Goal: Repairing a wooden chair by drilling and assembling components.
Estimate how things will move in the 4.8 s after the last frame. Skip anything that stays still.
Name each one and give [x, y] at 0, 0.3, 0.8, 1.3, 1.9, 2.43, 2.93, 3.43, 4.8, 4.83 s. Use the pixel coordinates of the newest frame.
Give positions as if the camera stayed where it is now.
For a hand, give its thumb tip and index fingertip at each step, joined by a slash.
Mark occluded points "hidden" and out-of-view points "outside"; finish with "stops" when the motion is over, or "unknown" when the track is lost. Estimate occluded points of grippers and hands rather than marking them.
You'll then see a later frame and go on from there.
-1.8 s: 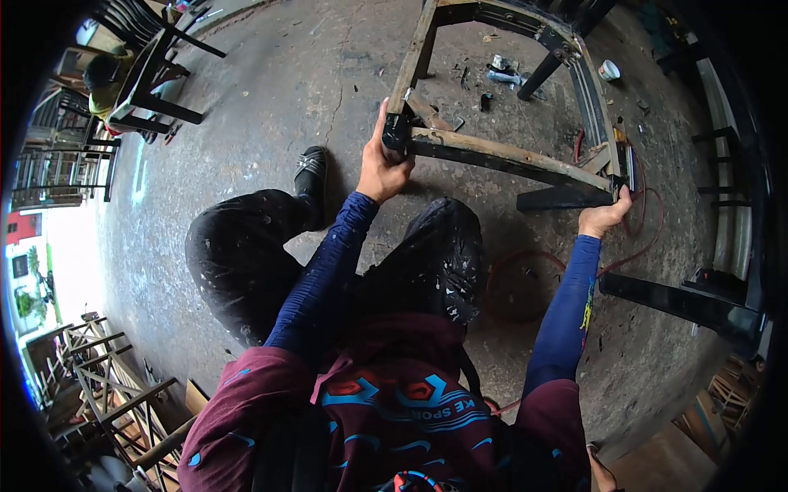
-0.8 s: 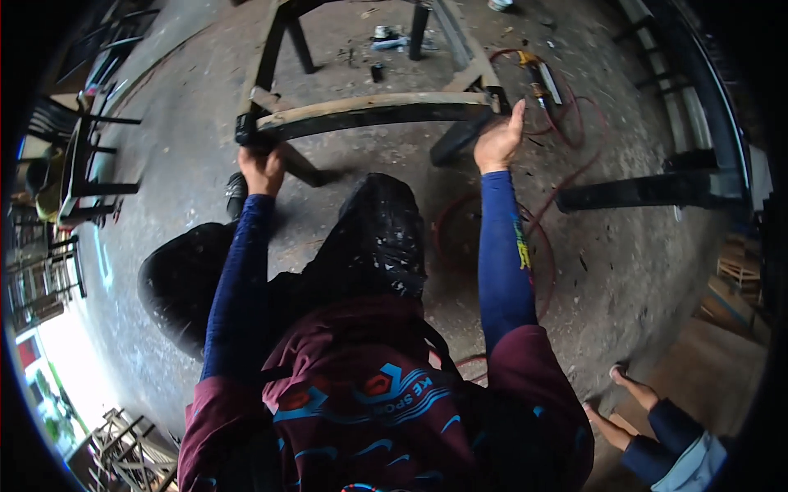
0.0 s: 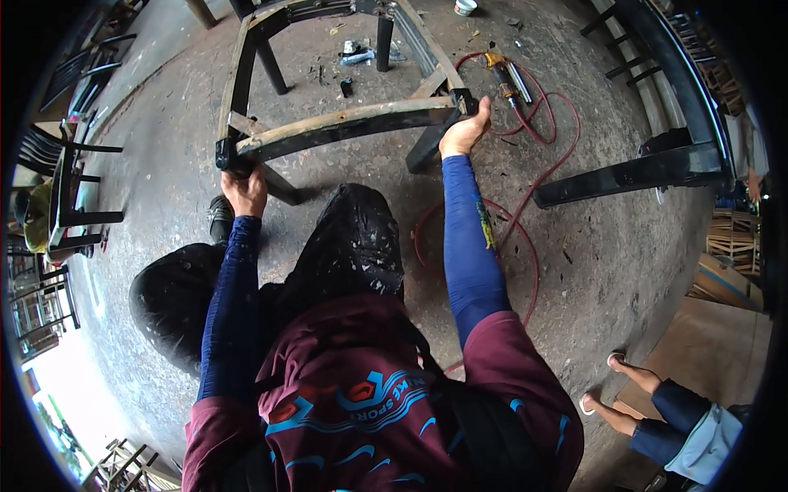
black wooden chair without a seat: [345, 122] [348, 127] [339, 136] [343, 133] [400, 134] [437, 65] stops
left hand: [255, 164]/[248, 156] [248, 167]/[229, 137] [254, 102]/[227, 73] [256, 75]/[234, 83] [274, 78]/[280, 90] [373, 198]/[394, 159] [400, 161]/[411, 113] [402, 158]/[413, 113] [414, 154]/[420, 131] [414, 154]/[420, 130]
right hand: [489, 100]/[481, 95] [490, 53]/[479, 60] [422, 66]/[450, 56] [448, 71]/[447, 71] [394, 114]/[434, 118] [424, 54]/[423, 61] [498, 151]/[497, 145] [417, 164]/[450, 150] [422, 159]/[449, 147] [422, 159]/[448, 147]

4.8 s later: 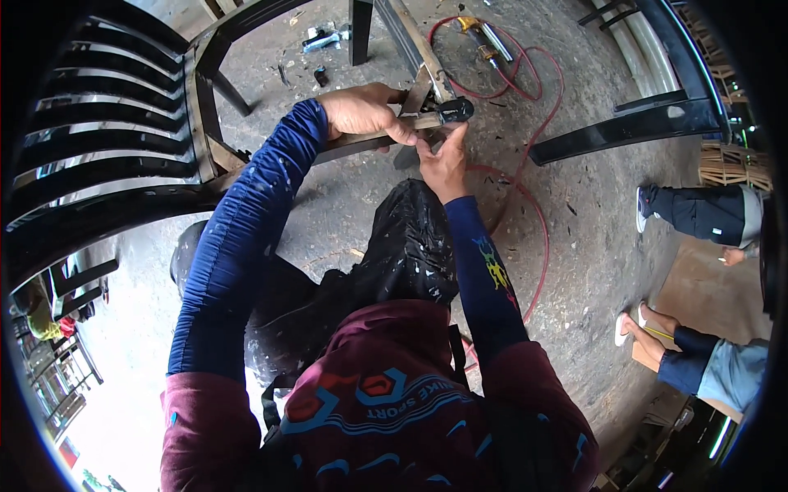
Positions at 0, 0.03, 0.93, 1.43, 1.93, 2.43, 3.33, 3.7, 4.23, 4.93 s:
black wooden chair without a seat: [414, 42] [415, 41] [419, 37] [416, 38] [416, 38] [417, 37] [374, 117] [380, 105] [386, 162] [279, 194]
left hand: [418, 140]/[415, 111] [417, 140]/[414, 111] [419, 138]/[415, 100] [394, 145]/[385, 120] [389, 141]/[391, 122] [390, 139]/[391, 118] [290, 240]/[278, 194] [333, 216]/[318, 223] [293, 232]/[296, 235] [186, 165]/[187, 169]
right hand: [419, 139]/[445, 122] [419, 138]/[444, 122] [417, 136]/[447, 117] [420, 138]/[448, 118] [419, 137]/[447, 117] [440, 131]/[450, 112] [403, 211]/[412, 184] [315, 3]/outside [380, 38]/[392, 27] [373, 83]/[409, 83]

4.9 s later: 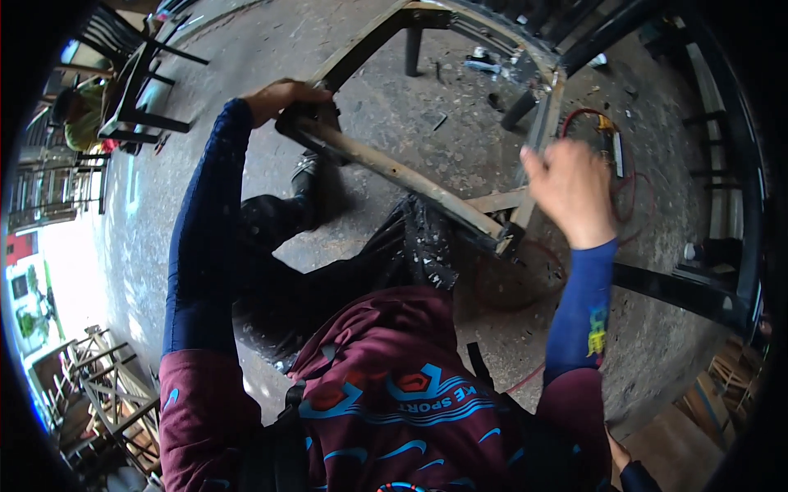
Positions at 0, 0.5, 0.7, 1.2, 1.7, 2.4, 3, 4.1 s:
black wooden chair without a seat: [396, 172] [382, 168] [362, 153] [406, 190] [431, 204] [406, 184] [415, 195] [417, 205]
left hand: [339, 94]/[332, 96] [307, 145]/[317, 84] [289, 156]/[317, 94] [313, 149]/[320, 97] [322, 161]/[320, 122] [334, 162]/[331, 129] [332, 174]/[329, 136] [319, 126]/[329, 142]
right hand: [533, 146]/[555, 164] [444, 117]/[449, 123] [452, 134]/[457, 135] [432, 92]/[431, 94] [386, 289]/[376, 287] [345, 73]/[362, 81] [345, 79]/[362, 96] [362, 94]/[391, 102]

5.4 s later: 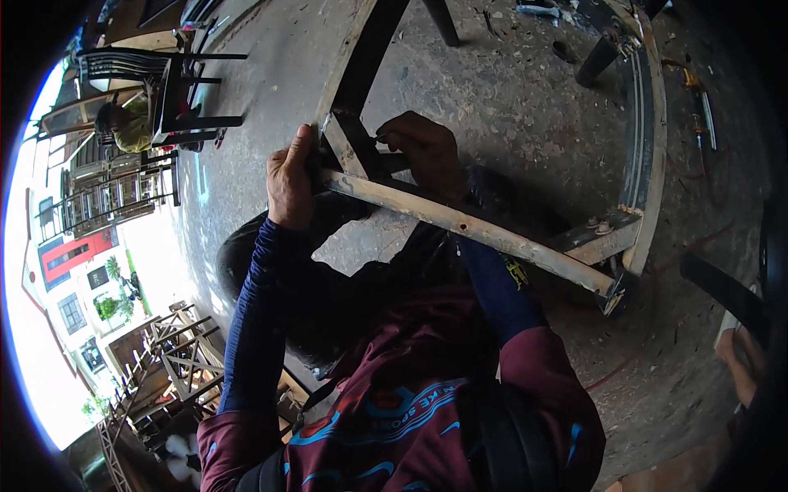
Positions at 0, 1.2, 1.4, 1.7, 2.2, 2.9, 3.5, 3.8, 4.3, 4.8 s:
left hand: [311, 138]/[327, 133] [307, 135]/[326, 139] [303, 128]/[327, 151] [302, 129]/[327, 150] [308, 129]/[334, 142] [312, 128]/[339, 141] [304, 137]/[329, 150] [299, 136]/[327, 150] [311, 130]/[339, 145] [316, 129]/[344, 141]
right hand: [390, 138]/[382, 134] [393, 141]/[378, 127] [395, 139]/[379, 127] [397, 140]/[382, 134] [391, 142]/[387, 148] [382, 135]/[375, 131] [379, 137]/[365, 128] [375, 140]/[367, 132] [374, 135]/[401, 145] [379, 135]/[398, 145]

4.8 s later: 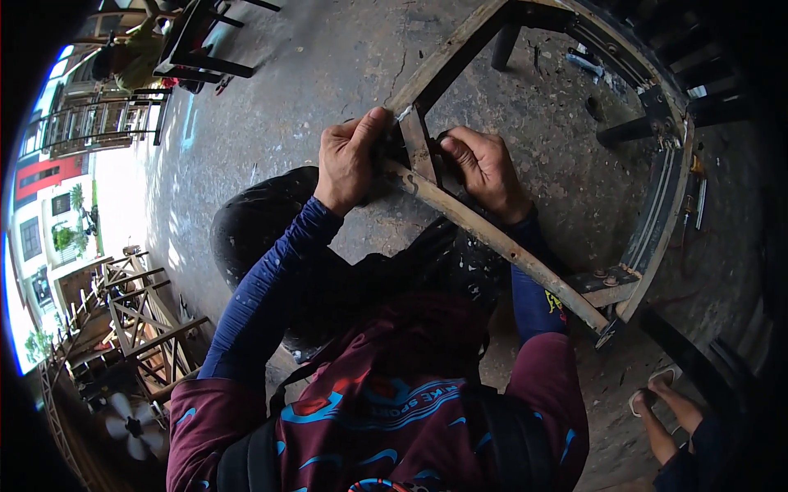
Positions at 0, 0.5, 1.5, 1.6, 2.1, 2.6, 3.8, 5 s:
black wooden chair without a seat: [507, 248] [499, 237] [505, 238] [502, 231] [509, 232] [516, 244] [520, 291] [529, 288]
small metal hex key: [440, 141] [455, 143] [458, 139] [455, 137] [486, 143] [429, 323] [603, 254] hidden
left hand: [379, 110]/[395, 131] [359, 101]/[398, 119] [386, 106]/[403, 120] [384, 102]/[403, 116] [391, 95]/[409, 113] [389, 102]/[406, 123] [432, 207]/[430, 183] [412, 242]/[399, 189]
right hand: [444, 140]/[452, 154] [455, 156]/[449, 155] [461, 151]/[450, 146] [460, 151]/[448, 146] [484, 148]/[475, 149] [448, 310]/[444, 301] [600, 266]/[604, 259] [694, 337]/[690, 325]

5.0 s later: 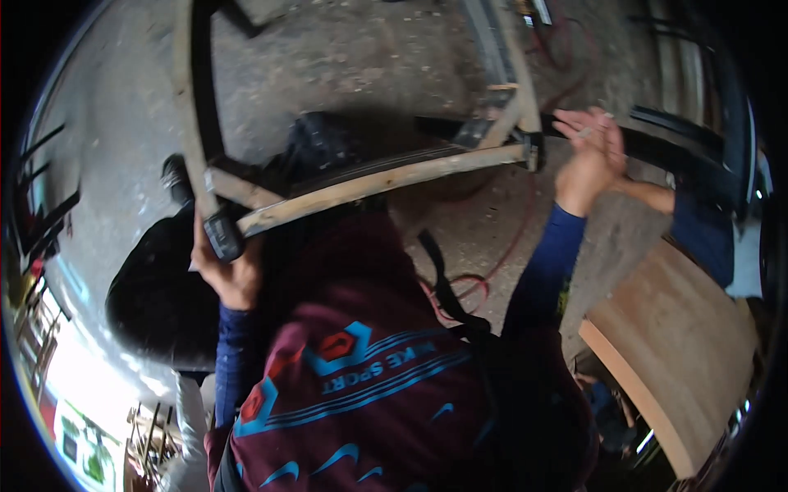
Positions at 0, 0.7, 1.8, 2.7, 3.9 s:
black wooden chair without a seat: [388, 180] [405, 182] [406, 179] [387, 175] [386, 174]
left hand: [255, 221]/[214, 190] [258, 225]/[210, 193] [273, 226]/[223, 174] [207, 208]/[205, 153] [184, 150]/[222, 178]
right hand: [605, 123]/[592, 113] [558, 105]/[545, 95] [568, 102]/[560, 97] [560, 102]/[551, 96] [564, 96]/[550, 89]

